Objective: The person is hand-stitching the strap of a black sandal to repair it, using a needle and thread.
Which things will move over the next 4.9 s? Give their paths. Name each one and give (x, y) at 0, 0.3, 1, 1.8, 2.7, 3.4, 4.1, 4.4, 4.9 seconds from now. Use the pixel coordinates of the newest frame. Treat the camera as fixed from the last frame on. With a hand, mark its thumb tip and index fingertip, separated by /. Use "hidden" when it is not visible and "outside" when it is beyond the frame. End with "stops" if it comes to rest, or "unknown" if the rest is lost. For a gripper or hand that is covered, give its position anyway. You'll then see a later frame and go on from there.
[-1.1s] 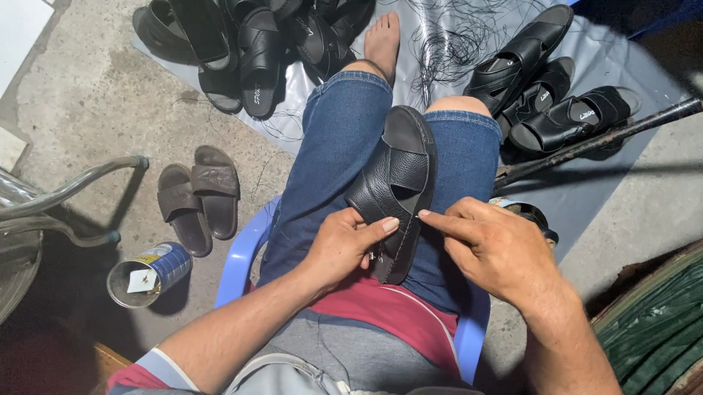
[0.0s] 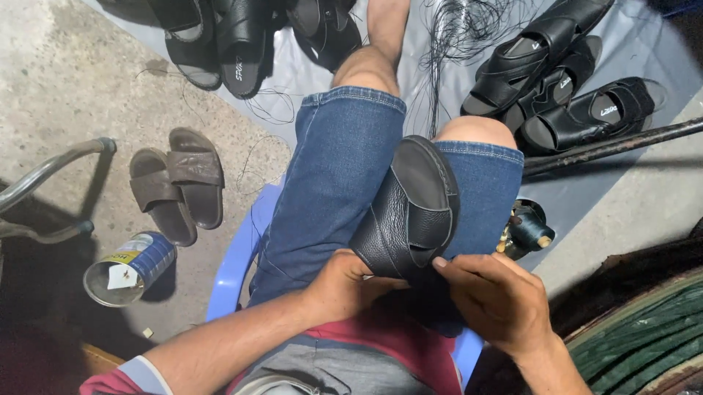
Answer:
black cross-strap sandal: (409, 219) (402, 222) (402, 228) (400, 226) (414, 242) (411, 239) (410, 237) (412, 240) (426, 275)
left hand: (408, 287)/(379, 296) (401, 287)/(372, 303) (398, 288)/(375, 304) (399, 289)/(380, 304) (328, 347)/(334, 335) (367, 284)/(362, 275) (385, 281)/(379, 283) (392, 289)/(378, 286) (412, 338)/(406, 310)
right hand: (461, 273)/(438, 267) (460, 279)/(435, 270) (454, 283)/(436, 276) (448, 282)/(436, 279) (465, 296)/(446, 275) (460, 291)/(441, 274) (439, 288)/(446, 274) (447, 296)/(438, 276) (531, 326)/(501, 282)

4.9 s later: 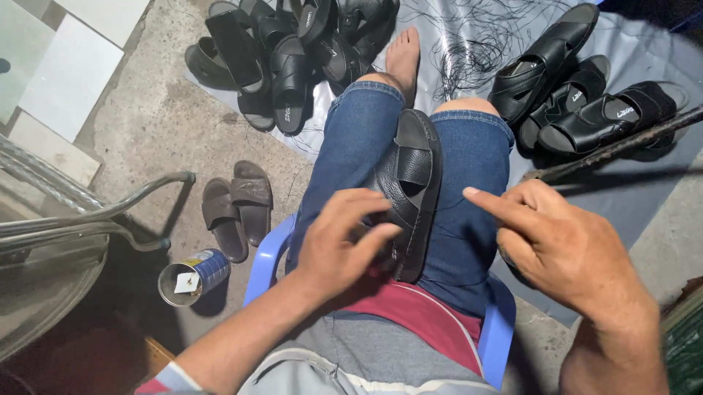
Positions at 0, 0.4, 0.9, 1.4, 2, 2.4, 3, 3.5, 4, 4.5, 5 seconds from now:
stitching awl: hidden (494, 238) (450, 237) (459, 229) (469, 218) (467, 213) (464, 227) (464, 230) (469, 236) (426, 207) (442, 212)
black stitching thread: hidden hidden (425, 223) (449, 227) hidden hidden (352, 358) (321, 326) (320, 339) (216, 172) hidden
left hand: (394, 231)/(387, 207) (426, 224)/(429, 216) (411, 244)/(413, 236) (396, 254)/(399, 245) (361, 270)/(371, 253) (259, 322)/(277, 347) (377, 239)/(377, 227) (347, 248)/(359, 243) (307, 239)/(323, 232) outside/(64, 150) (340, 252)/(339, 248)
right hand: (507, 234)/(471, 193) (459, 257)/(461, 184) (435, 239)/(435, 236) outside (449, 212)/(450, 207) (448, 206)/(446, 199) (438, 210)/(432, 205) (435, 214)/(430, 211) (438, 224)/(432, 213) (425, 224)/(437, 220) (430, 231)/(429, 235)

